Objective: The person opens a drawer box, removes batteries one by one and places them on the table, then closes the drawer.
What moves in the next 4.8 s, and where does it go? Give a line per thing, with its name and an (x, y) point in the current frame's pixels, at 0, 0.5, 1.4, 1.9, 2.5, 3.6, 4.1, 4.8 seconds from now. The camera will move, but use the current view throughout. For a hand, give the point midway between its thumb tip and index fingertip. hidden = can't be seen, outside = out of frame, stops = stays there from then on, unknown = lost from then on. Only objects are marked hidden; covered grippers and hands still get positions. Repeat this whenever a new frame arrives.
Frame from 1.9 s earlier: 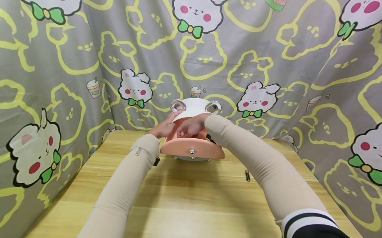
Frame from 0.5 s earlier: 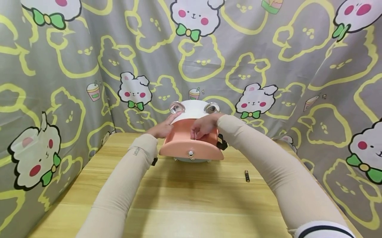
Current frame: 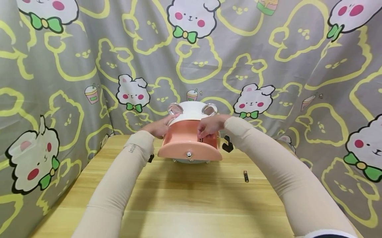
thin black and gold battery: (201, 139) (206, 137) (213, 130) (217, 127) (226, 134) (239, 149) (246, 157) (251, 167)
right hand: (201, 140) (205, 136) (209, 127) (217, 130) (226, 139) (239, 152) (246, 160) (252, 171)

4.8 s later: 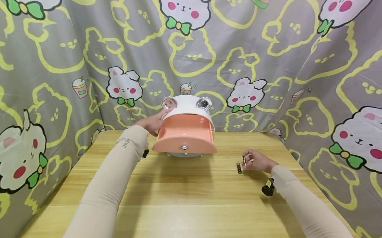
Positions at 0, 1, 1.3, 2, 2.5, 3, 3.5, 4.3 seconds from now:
left hand: (169, 114) (168, 114) (169, 113) (173, 115) (173, 113) stops
right hand: (245, 164) (244, 171) (244, 170) (236, 159) (217, 158) (191, 157) (184, 152) (185, 144)

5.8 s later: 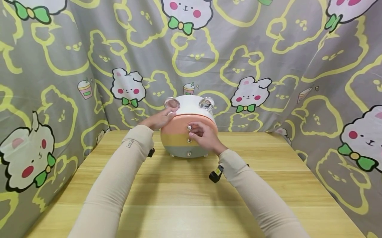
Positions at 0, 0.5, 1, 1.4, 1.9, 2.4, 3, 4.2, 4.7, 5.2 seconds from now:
yellow drawer with silver knob: (187, 140) (187, 140) (187, 140) (187, 140) (187, 140) (189, 139) (189, 139) (189, 149) (189, 154) (189, 157)
right hand: (189, 130) (189, 128) (189, 128) (193, 130) (191, 141) (189, 139) (188, 140) (187, 154) (189, 159) (188, 163)

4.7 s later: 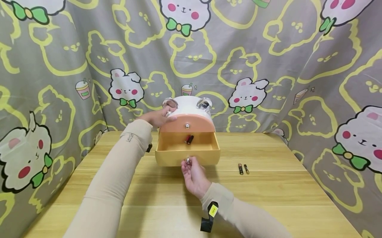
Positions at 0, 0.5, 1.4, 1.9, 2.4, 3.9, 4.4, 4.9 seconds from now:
right hand: (187, 159) (186, 163) (187, 164) (185, 165) (185, 166) (184, 142) (187, 135) (186, 133)

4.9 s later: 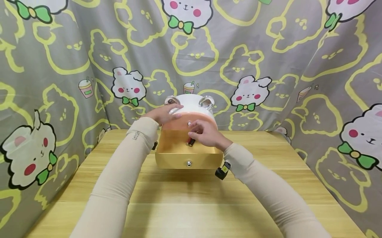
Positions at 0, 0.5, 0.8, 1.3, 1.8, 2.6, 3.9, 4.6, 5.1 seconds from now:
dark blue battery: (192, 142) (192, 142) (191, 144) (191, 143) (191, 143) (192, 142) (196, 147) (199, 149) (202, 148)
right hand: (189, 132) (189, 141) (190, 143) (190, 141) (191, 142) (188, 145) (194, 152) (197, 150) (202, 145)

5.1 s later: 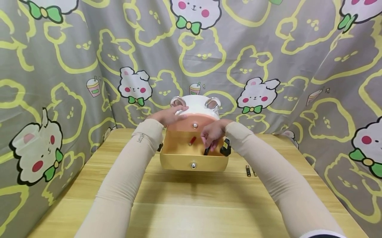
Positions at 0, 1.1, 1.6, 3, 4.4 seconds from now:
dark blue battery: (207, 150) (206, 142) (206, 141) (216, 140) (228, 141)
right hand: (207, 147) (203, 142) (202, 140) (215, 139) (227, 142)

